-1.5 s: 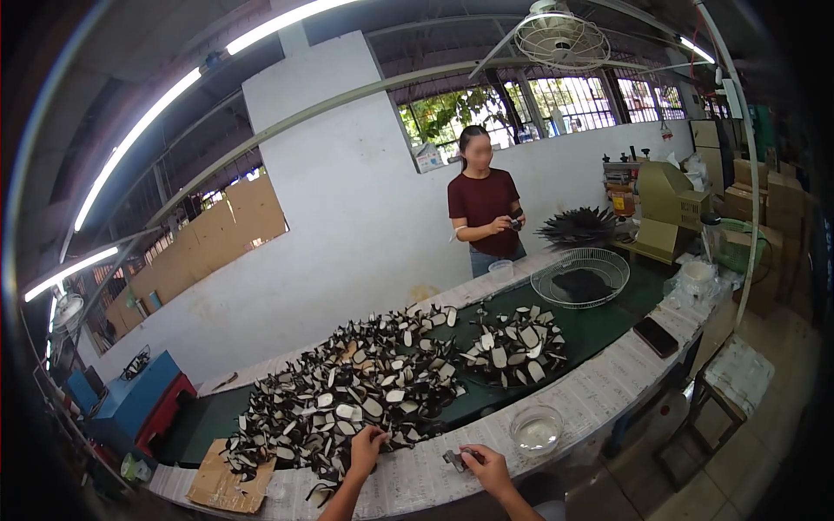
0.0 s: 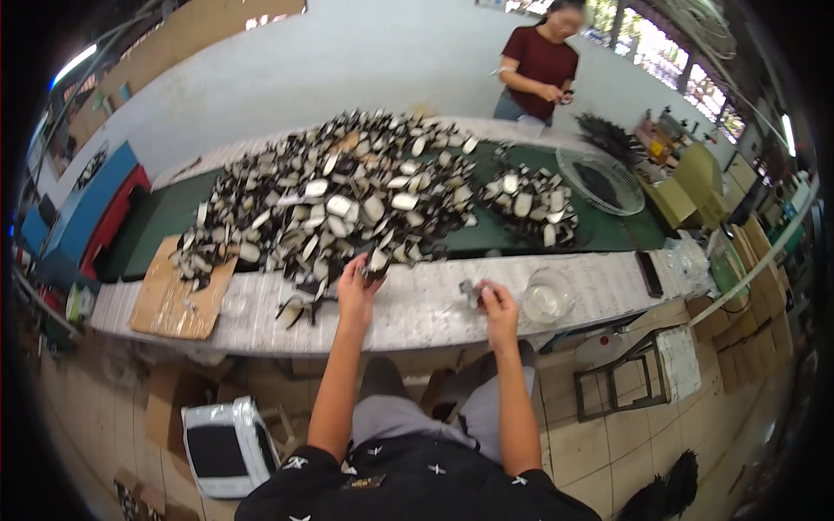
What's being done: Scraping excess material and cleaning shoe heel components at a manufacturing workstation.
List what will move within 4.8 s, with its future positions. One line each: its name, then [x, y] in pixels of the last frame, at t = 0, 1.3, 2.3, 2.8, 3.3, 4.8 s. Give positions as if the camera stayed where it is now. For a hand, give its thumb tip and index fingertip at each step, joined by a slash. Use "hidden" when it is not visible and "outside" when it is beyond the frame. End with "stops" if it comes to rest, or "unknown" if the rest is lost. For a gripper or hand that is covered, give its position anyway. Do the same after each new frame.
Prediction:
small grey scraping tool: [470, 292] [484, 301] [486, 337] [507, 328] [495, 327] [507, 318]
black and white shoe heel: [375, 266] [446, 341] [471, 323] stops
left hand: [359, 263]/[365, 256] [427, 339]/[440, 329] [464, 329]/[466, 322] [469, 331]/[469, 325] [472, 335]/[469, 327] [463, 331]/[462, 325]
right hand: [486, 289]/[481, 282] [502, 301]/[496, 291] [495, 346]/[499, 329] [520, 333]/[520, 320] [501, 336]/[503, 319] [514, 325]/[518, 309]

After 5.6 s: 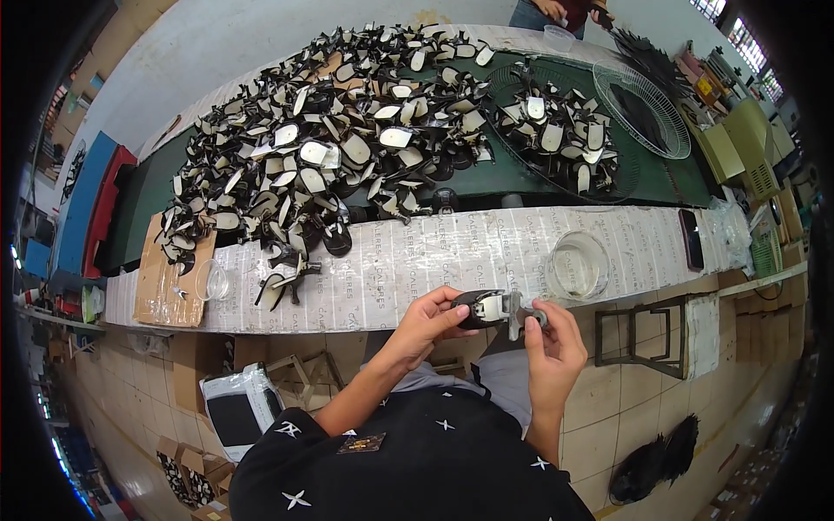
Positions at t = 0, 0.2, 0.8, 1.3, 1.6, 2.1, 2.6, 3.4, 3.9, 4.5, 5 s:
small grey scraping tool: [520, 315] [501, 320] [513, 317] [514, 316] [515, 318] [506, 321] [519, 270] [475, 259] [467, 260] [461, 255] [463, 253]
black and white shoe heel: [481, 307] [477, 305] [476, 303] [478, 303] [478, 305] [478, 309] [458, 327] hidden hidden hidden hidden
left hand: [464, 308]/[467, 301] [465, 305]/[467, 301] [461, 300]/[465, 300] [462, 298]/[467, 299] [463, 300]/[468, 301] [465, 308]/[467, 307] [442, 329]/[468, 312] [563, 158]/[554, 79] [345, 169]/[308, 146] [317, 160]/[298, 159] [306, 140]/[292, 150]
right hand: [529, 321]/[537, 302] [512, 327]/[518, 308] [520, 325]/[527, 306] [523, 324]/[530, 306] [526, 325]/[533, 307] [525, 320]/[521, 304] [543, 274]/[536, 258] [493, 260]/[486, 250] [483, 260]/[476, 249] [474, 254]/[468, 243] [472, 247]/[465, 239]

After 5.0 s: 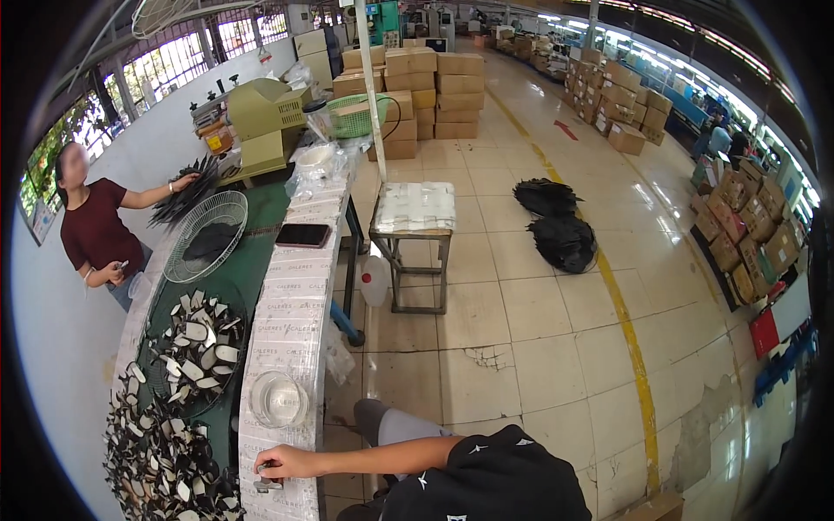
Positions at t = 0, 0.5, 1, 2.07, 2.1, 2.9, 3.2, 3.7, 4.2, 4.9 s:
small grey scraping tool: [268, 481] [267, 481] [267, 464] [293, 504] [293, 504] [300, 494] [302, 501] [293, 487] stops
black and white shoe heel: hidden hidden outside [294, 504] [295, 504] [303, 502] stops
left hand: outside outside outside [296, 513]/[290, 499] [296, 513]/[290, 498] [303, 515]/[298, 501] [305, 513]/[300, 500] stops
right hand: [263, 474]/[259, 475] [263, 474]/[259, 475] [271, 454]/[266, 455] [307, 502]/[289, 501] [307, 502]/[289, 501] [303, 486]/[291, 482] [307, 496]/[293, 491] [301, 487]/[286, 483] stops

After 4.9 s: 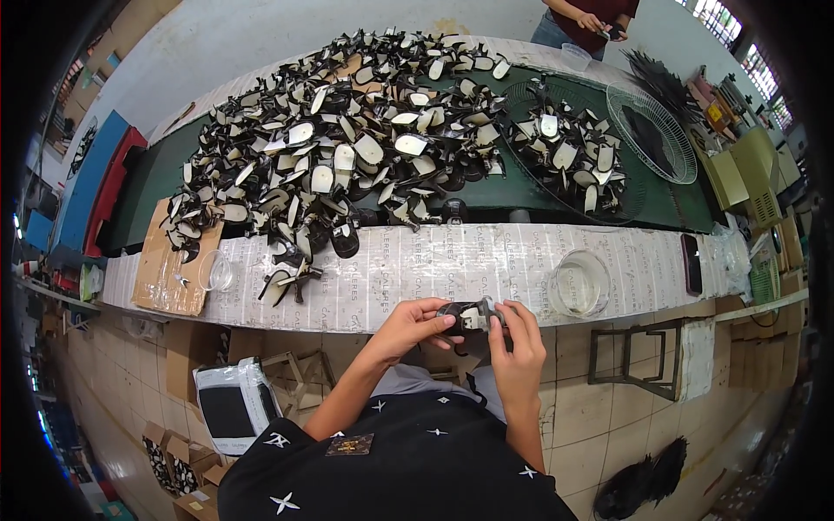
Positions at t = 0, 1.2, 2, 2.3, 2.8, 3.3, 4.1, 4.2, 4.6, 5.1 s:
small grey scraping tool: [491, 317] [493, 316] [488, 320] [476, 324] [502, 326] [525, 324] [497, 345] [495, 343] [515, 330] [502, 337]
black and white shoe heel: [464, 318] [455, 304] [458, 309] [462, 312] [466, 316] [422, 333] [474, 324] [474, 324] [481, 329] [472, 319]
left hand: [451, 318]/[461, 307] [442, 298]/[453, 298] [447, 303]/[457, 304] [450, 308]/[460, 307] [453, 312]/[464, 306] [423, 341]/[446, 316] [465, 336]/[476, 312] [467, 338]/[478, 311] [464, 339]/[476, 313] [458, 318]/[467, 314]
right hand: [497, 322]/[500, 307] [499, 324]/[505, 307] [496, 325]/[501, 308] [488, 326]/[491, 310] [524, 323]/[516, 307] [548, 324]/[540, 308] [508, 354]/[515, 335] [505, 352]/[511, 335] [521, 342]/[526, 326] [514, 343]/[521, 325]

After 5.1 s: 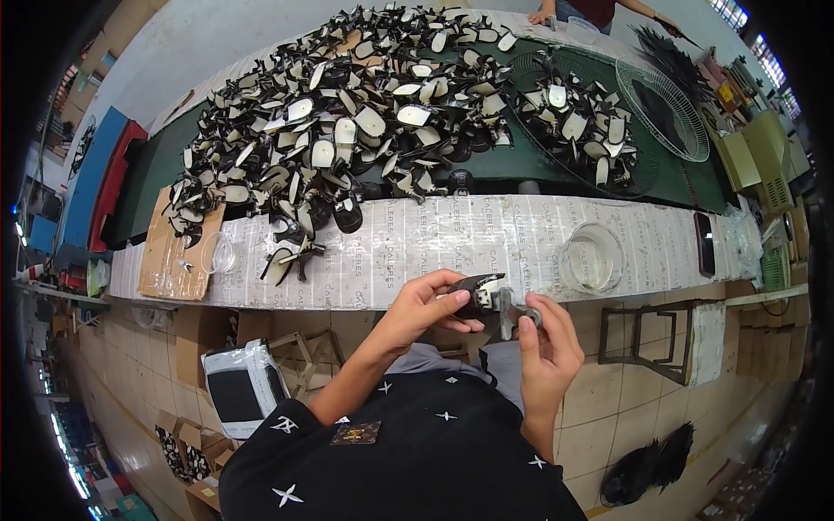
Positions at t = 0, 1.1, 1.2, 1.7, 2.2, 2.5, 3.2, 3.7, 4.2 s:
small grey scraping tool: [511, 313] [498, 244] [497, 240] [496, 242] [494, 244] [578, 274] [610, 265] [644, 281] [633, 294]
black and white shoe heel: [480, 294] [471, 295] [449, 302] [557, 245] hidden hidden hidden hidden hidden
left hand: [465, 293]/[474, 289] [439, 294]/[473, 276] [433, 308]/[474, 278] [544, 219]/[574, 196] [504, 137]/[511, 137] [500, 147]/[509, 155] [511, 160]/[517, 165] [515, 163]/[520, 169] [510, 166]/[512, 170]
right hand: [523, 319]/[532, 300] [518, 248]/[518, 236] [514, 242]/[513, 230] [507, 247]/[506, 236] [509, 248]/[508, 236] [588, 287]/[592, 273] [620, 270]/[621, 260] [656, 286]/[658, 273] [650, 297]/[650, 288]

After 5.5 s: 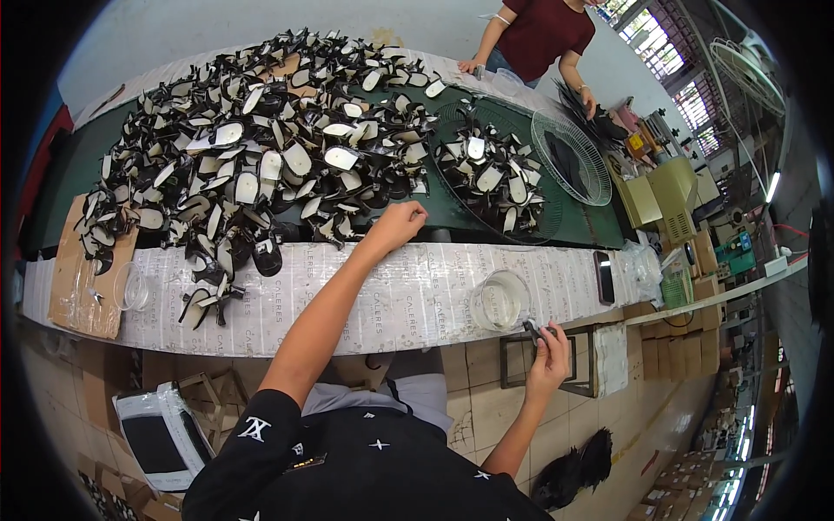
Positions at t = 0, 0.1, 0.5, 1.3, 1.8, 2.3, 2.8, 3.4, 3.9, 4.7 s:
small grey scraping tool: [533, 331] [532, 333] [541, 328] [534, 334] [494, 341] [449, 316] [465, 328] [447, 322] [419, 336] [394, 317]
black and white shoe heel: hidden hidden hidden hidden hidden [371, 222] [369, 288] [372, 282] [371, 321] [372, 308]
left hand: [424, 216]/[423, 216] [423, 216]/[423, 216] [424, 216]/[423, 216] [421, 222]/[419, 216] [367, 237]/[368, 233] [372, 218]/[367, 210] [370, 276]/[370, 258] [363, 288]/[363, 274] [361, 329]/[360, 302] [364, 319]/[366, 302]
right hand: [543, 338]/[543, 329] [543, 340]/[544, 331] [550, 337]/[552, 327] [554, 342]/[551, 329] [504, 338]/[490, 320] [461, 315]/[442, 303] [476, 330]/[463, 317] [466, 328]/[454, 314] [437, 332]/[427, 320] [405, 328]/[404, 309]

